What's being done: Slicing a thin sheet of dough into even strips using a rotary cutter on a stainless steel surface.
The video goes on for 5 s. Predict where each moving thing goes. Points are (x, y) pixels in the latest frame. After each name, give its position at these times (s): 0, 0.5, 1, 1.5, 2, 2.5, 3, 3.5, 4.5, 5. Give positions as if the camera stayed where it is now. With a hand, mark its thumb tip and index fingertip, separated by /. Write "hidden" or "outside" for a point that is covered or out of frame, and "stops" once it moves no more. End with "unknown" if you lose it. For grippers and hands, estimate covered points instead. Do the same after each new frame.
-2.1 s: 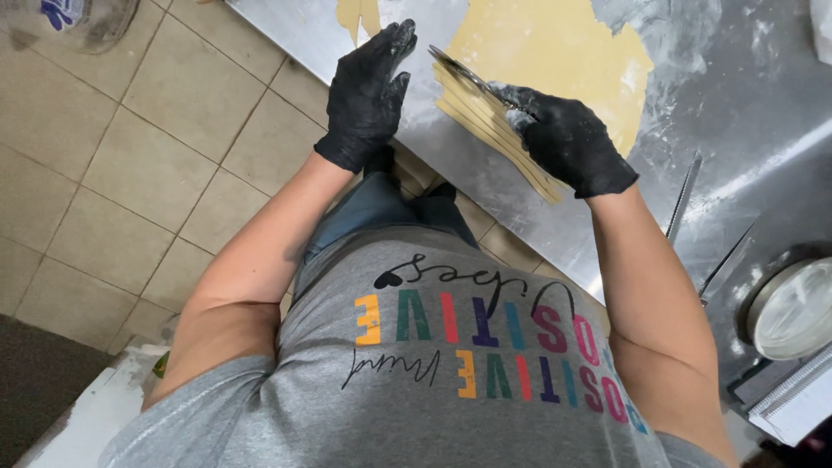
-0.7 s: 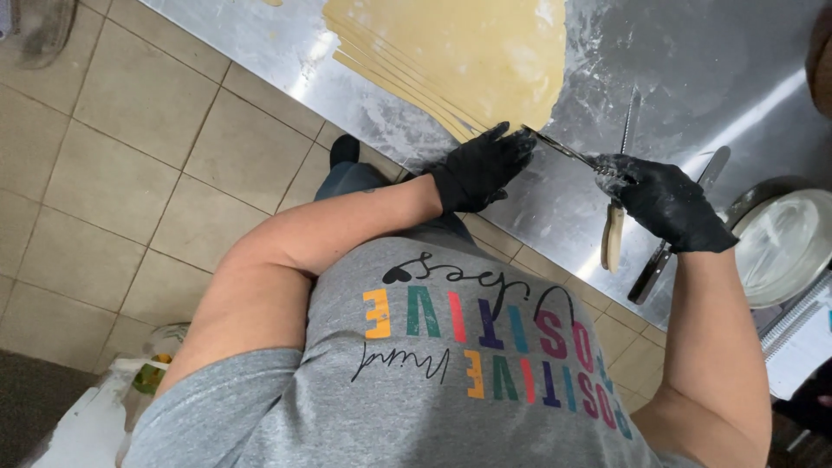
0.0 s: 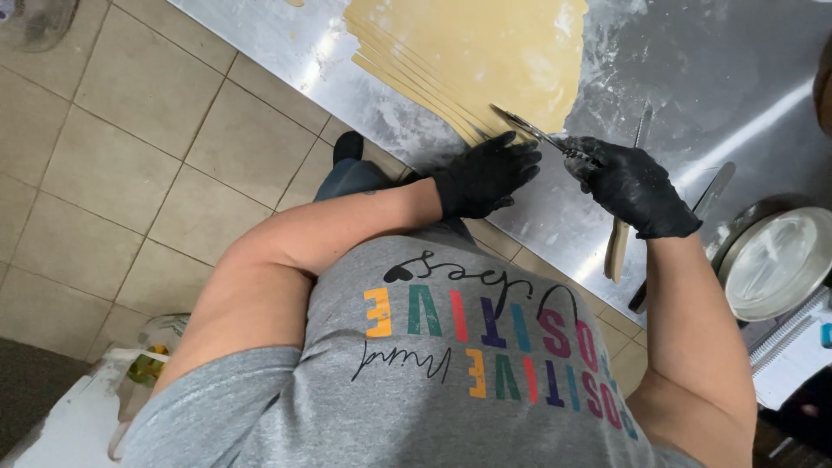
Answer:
metal rotary dough cutter: (556, 143) (529, 132) (506, 116) (478, 92) (456, 72) (531, 82) (613, 181) (603, 172) (566, 151) (549, 136)
left hand: (511, 205)/(536, 167) (401, 69)/(408, 43) (362, 43)/outside (370, 40)/(385, 7) (361, 39)/outside (363, 36)/(378, 2) (505, 193)/(524, 166) (517, 200)/(550, 165) (499, 196)/(524, 166) (408, 82)/(419, 47)
right hand: (570, 168)/(567, 146) (548, 161)/(543, 137) (528, 150)/(516, 119) (503, 127)/(492, 95) (488, 108)/(472, 75) (550, 120)/(544, 88) (637, 214)/(630, 190) (619, 198)/(616, 179) (589, 180)/(577, 154) (567, 167)/(557, 140)

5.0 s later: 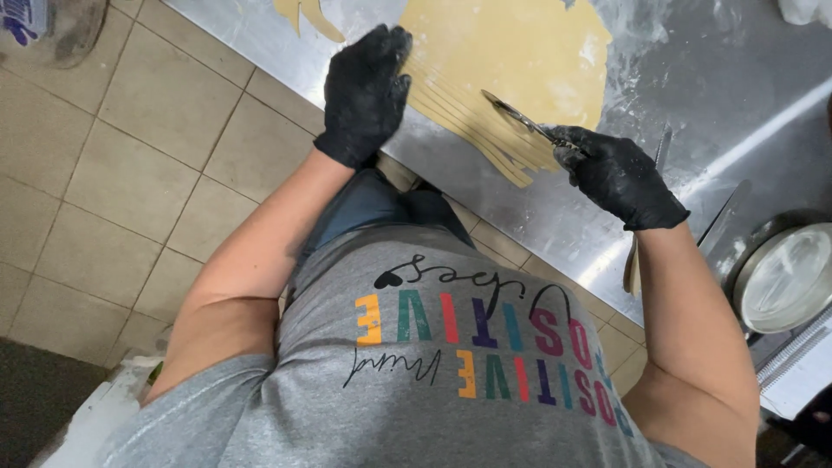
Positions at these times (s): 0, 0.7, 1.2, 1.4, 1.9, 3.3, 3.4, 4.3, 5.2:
metal rotary dough cutter: (545, 131) (524, 111) (498, 87) (488, 80) (458, 62) (626, 167) (629, 158) (604, 150) (573, 131)
left hand: (403, 82)/(413, 46) (395, 62)/(411, 13) (395, 63)/(415, 16) (399, 68)/(414, 14) (376, 57)/(378, 0) (534, 206)/(563, 161) (537, 206)/(565, 161) (534, 207)/(561, 170) (453, 107)/(464, 71)
right hand: (563, 162)/(553, 136) (546, 139)/(536, 111) (526, 123)/(512, 90) (520, 115)/(500, 84) (497, 96)/(471, 60) (675, 206)/(646, 176) (677, 197)/(647, 166) (650, 187)/(622, 156) (597, 161)/(586, 137)

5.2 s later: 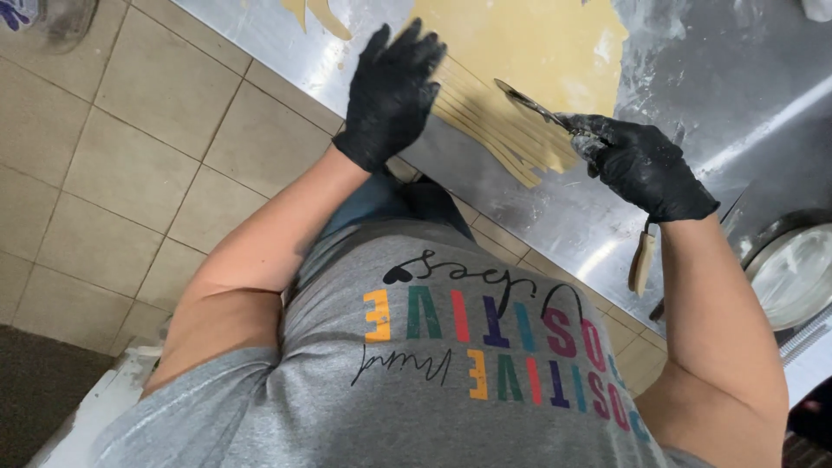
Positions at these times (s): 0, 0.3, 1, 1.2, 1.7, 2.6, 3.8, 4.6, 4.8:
metal rotary dough cutter: (556, 118) (549, 110) (513, 82) (498, 68) (495, 27) (652, 170) (620, 152) (589, 136) (582, 128)
left hand: (434, 91)/(444, 53) (412, 62)/(408, 12) (401, 64)/(421, 31) (401, 63)/(420, 29) (401, 52)/(416, 30) (549, 189)/(583, 146) (546, 204)/(579, 163) (507, 117)/(499, 120) (406, 30)/outside
right hand: (580, 149)/(570, 125) (572, 140)/(562, 115) (538, 109)/(527, 86) (532, 105)/(518, 73) (526, 69)/(515, 33) (687, 214)/(667, 180) (637, 176)/(638, 158) (614, 174)/(602, 141) (610, 167)/(597, 133)

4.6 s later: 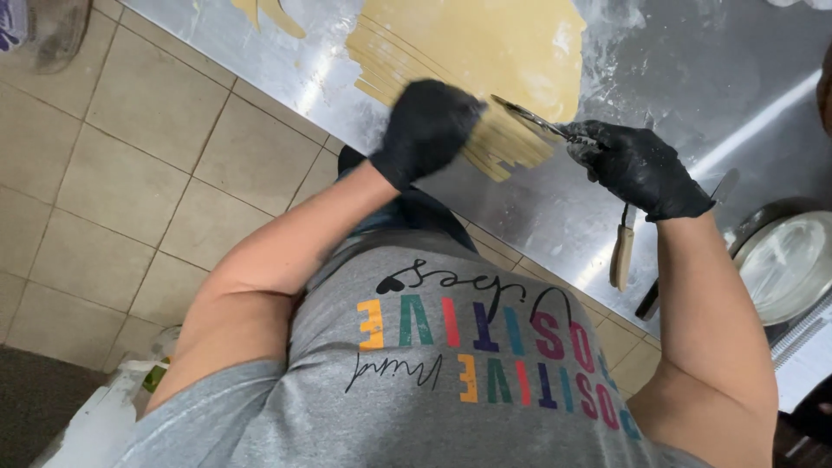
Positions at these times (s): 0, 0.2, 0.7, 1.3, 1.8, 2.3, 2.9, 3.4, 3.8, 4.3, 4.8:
metal rotary dough cutter: (559, 130) (552, 123) (536, 105) (506, 80) (463, 52) (441, 20) (623, 158) (615, 153) (607, 144) (593, 131) (576, 122)
left hand: (476, 115)/(470, 118) (368, 31)/outside (372, 33)/outside (376, 37)/outside (350, 22)/outside (316, 7)/outside (511, 190)/(538, 149) (523, 185)/(550, 140) (524, 187)/(547, 146) (530, 187)/(553, 149) (531, 198)/(557, 152)
right hand: (586, 167)/(572, 135) (581, 161)/(567, 127) (561, 139)/(549, 109) (537, 119)/(521, 82) (506, 92)/(479, 52) (476, 58)/(448, 22) (654, 190)/(644, 171) (661, 190)/(637, 159) (655, 177)/(627, 152) (617, 156)/(612, 140) (603, 146)/(594, 131)

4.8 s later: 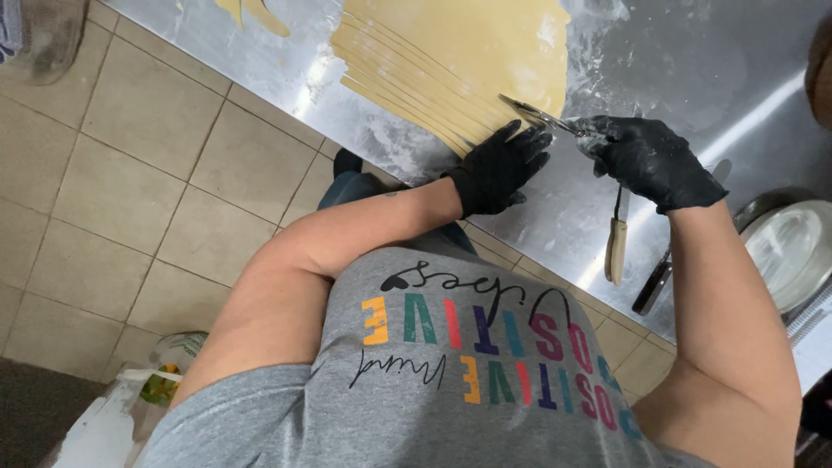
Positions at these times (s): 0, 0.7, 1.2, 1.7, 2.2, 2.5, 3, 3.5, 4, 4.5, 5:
metal rotary dough cutter: (563, 125) (544, 110) (524, 99) (505, 80) (470, 54) (453, 46) (437, 10) (630, 153) (640, 159) (636, 163) (642, 154)
left hand: (522, 201)/(547, 154) (377, 28)/outside (370, 34)/outside (380, 36)/outside (382, 44)/outside (380, 47)/outside (356, 33)/outside (470, 116)/(491, 87) (540, 139)/(558, 109) (541, 153)/(558, 127) (549, 180)/(569, 137)
right hand: (590, 149)/(581, 133) (569, 134)/(556, 116) (548, 123)/(536, 103) (536, 121)/(522, 89) (507, 100)/(483, 56) (490, 91)/(464, 49) (464, 44)/(444, 13) (668, 194)/(648, 161) (689, 208)/(658, 165) (693, 205)/(654, 169) (689, 193)/(659, 160)

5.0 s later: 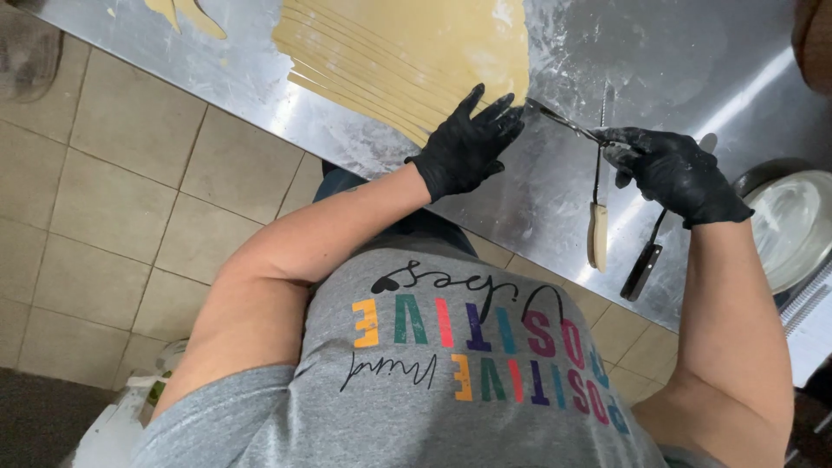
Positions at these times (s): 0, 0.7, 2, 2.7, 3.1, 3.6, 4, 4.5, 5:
metal rotary dough cutter: (590, 135) (577, 130) (512, 103) (494, 86) (461, 66) (424, 45) (379, 17) (623, 136) (616, 138)
left hand: (501, 167)/(518, 122) (513, 180)/(533, 136) (327, 32)/(319, 5) (344, 41)/outside (345, 43)/outside (344, 40)/outside (298, 14)/outside (480, 173)/(497, 130) (523, 168)/(540, 119)
right hand: (637, 172)/(607, 140) (608, 150)/(595, 140) (534, 121)/(523, 107) (528, 125)/(506, 91) (505, 110)/(477, 68) (459, 73)/(436, 49) (420, 51)/(387, 10) (653, 169)/(643, 148) (663, 177)/(638, 148)

